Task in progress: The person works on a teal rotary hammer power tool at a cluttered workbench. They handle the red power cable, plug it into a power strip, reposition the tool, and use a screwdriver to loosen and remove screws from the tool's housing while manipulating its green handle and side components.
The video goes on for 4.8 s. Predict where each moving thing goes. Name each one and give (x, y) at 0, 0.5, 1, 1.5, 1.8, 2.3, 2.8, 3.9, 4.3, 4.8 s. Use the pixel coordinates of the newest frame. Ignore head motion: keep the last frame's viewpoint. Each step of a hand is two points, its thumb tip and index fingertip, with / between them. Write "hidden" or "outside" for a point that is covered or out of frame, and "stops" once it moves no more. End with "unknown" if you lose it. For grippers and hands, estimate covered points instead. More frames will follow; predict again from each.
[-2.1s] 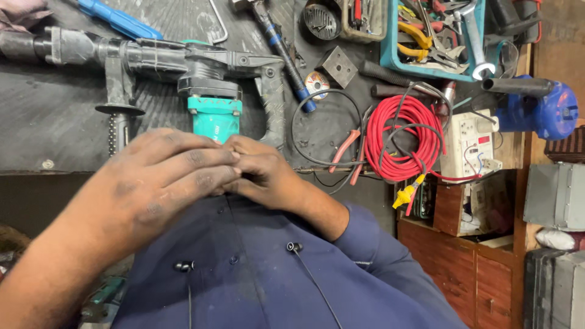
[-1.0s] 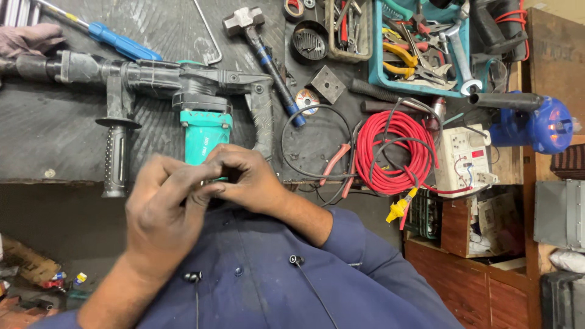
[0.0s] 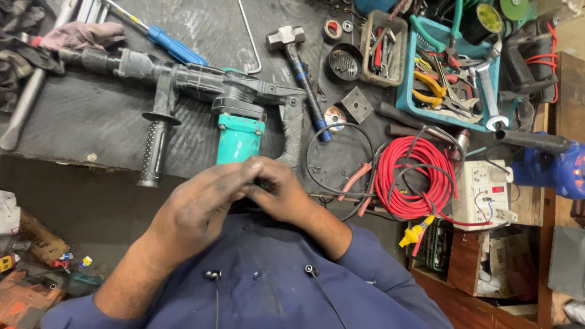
small yellow screwdriver: hidden (229, 174) (226, 170) (197, 163) (211, 168) hidden hidden hidden hidden hidden
left hand: (238, 196)/(247, 172) (240, 182)/(239, 147) (224, 182)/(229, 144) (202, 170)/(187, 147) (215, 171)/(215, 154) (185, 184)/(187, 172) (194, 175)/(187, 172) (209, 177)/(214, 159) (165, 128)/(192, 125) (152, 114)/(182, 122)
right hand: (235, 191)/(235, 179) (239, 188)/(240, 175) (236, 191)/(237, 178) (239, 188)/(238, 178) (250, 177)/(250, 167) (253, 169)/(255, 161) (263, 169)/(263, 163) (202, 176)/(206, 166) (184, 151)/(186, 139) (170, 158)/(155, 136)

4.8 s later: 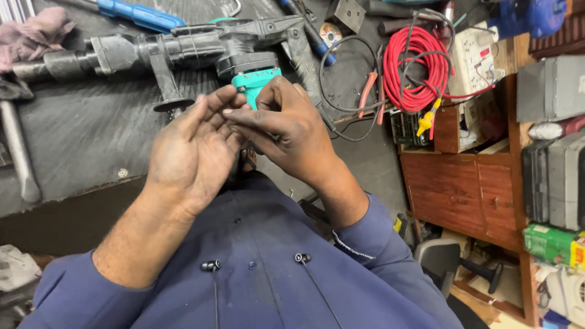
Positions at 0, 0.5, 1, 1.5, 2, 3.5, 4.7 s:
small yellow screwdriver: hidden (280, 118) hidden hidden hidden hidden (302, 112)
left hand: (198, 97)/(230, 93) (241, 135)/(237, 118) (263, 136)/(264, 122) (263, 136)/(258, 128) (265, 134)/(262, 126) (296, 128)/(286, 106) (265, 134)/(268, 122)
right hand: (241, 132)/(229, 115) (297, 117)/(286, 118) (300, 104)/(287, 110) (285, 125)/(287, 136) (282, 121)/(281, 137) (278, 127)/(282, 110) (298, 111)/(284, 105)

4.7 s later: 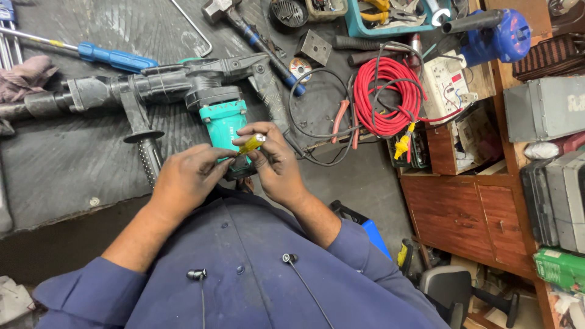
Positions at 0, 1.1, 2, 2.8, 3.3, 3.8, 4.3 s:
small yellow screwdriver: (250, 145) (245, 163) (262, 154) (290, 124) (309, 126) (319, 119) (310, 124)
left hand: (227, 166)/(230, 154) (227, 172)/(225, 153) (240, 164)/(232, 154) (194, 84)/(189, 91) outside unknown
right hand: (245, 145)/(234, 139) (251, 173)/(243, 152) (252, 154)/(253, 142) (278, 130)/(270, 128) (293, 129)/(285, 124) (304, 119)/(295, 117) (299, 132)/(296, 111)

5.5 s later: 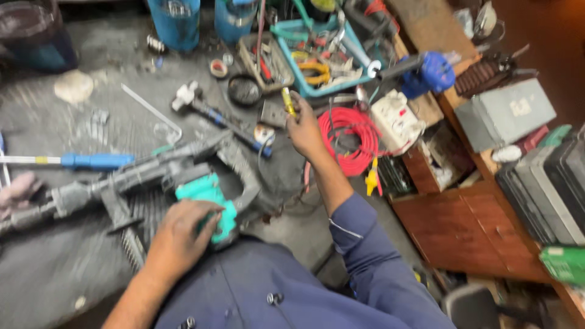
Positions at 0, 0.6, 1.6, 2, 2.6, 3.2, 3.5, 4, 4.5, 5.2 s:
small yellow screwdriver: (290, 103) (279, 131) (279, 164) stops
green screwdriver handle: hidden hidden hidden outside (273, 177) (282, 163) (266, 185) (262, 189) (255, 192) (225, 222)
steel screwdriver shaft: hidden hidden hidden hidden (258, 199) (205, 233) (211, 239) (222, 236) (228, 214) hidden
left hand: (218, 220)/(218, 208) (231, 202)/(230, 191) (235, 208)/(234, 197) (232, 218)/(231, 207) (250, 208)/(245, 197) (221, 224)/(212, 222) (227, 229)/(213, 227) (250, 226)/(230, 211) (221, 221)/(218, 215) (218, 232)/(215, 233)
right hand: (279, 104)/(284, 72) (277, 131)/(283, 122) outside outside (293, 146)/(277, 156) (292, 147)/(291, 143) (271, 169)/(266, 170) (268, 181)/(265, 173) (247, 197)/(252, 183) (221, 211)/(214, 228)

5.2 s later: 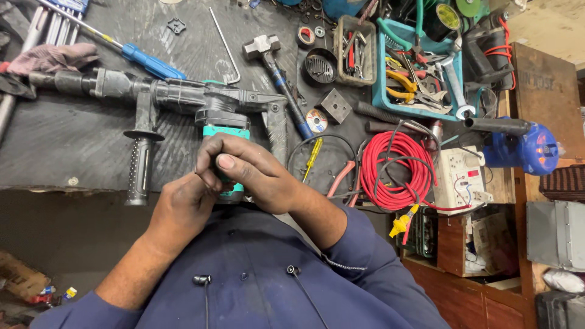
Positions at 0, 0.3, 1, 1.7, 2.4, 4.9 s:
green screwdriver handle: (222, 174) hidden hidden (213, 187) (228, 182) (301, 167)
left hand: (217, 186)/(213, 185) (214, 183)/(215, 181) (211, 201)/(219, 189) (218, 193)/(213, 175) (219, 197)/(220, 177) (326, 56)/(334, 57)
right hand: (223, 159)/(209, 175) (224, 167)/(213, 182) (220, 181)/(226, 191) (222, 199)/(216, 174) (228, 186)/(224, 180) (281, 180)/(277, 176)

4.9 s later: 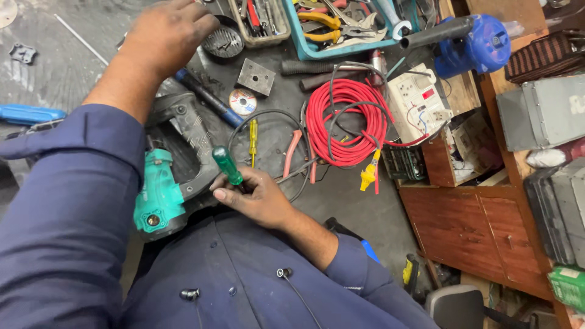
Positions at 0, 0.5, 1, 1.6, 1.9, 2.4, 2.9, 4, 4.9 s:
teal and black rotary hammer: (154, 155) (154, 155) (154, 155) (133, 144) (66, 185) (124, 212) (129, 204) (75, 219) (75, 219)
green screwdriver handle: (228, 166) (223, 162) (208, 155) (191, 209) (188, 197) (165, 149) (148, 143) (187, 214) (85, 260)
right hand: (207, 191)/(206, 185) (194, 175)/(193, 165) (185, 170)/(192, 165) (201, 206)/(167, 172) (199, 187)/(155, 159) (181, 151)/(153, 131) (169, 138)/(143, 125) (185, 212)/(207, 195) (71, 264)/(99, 241)

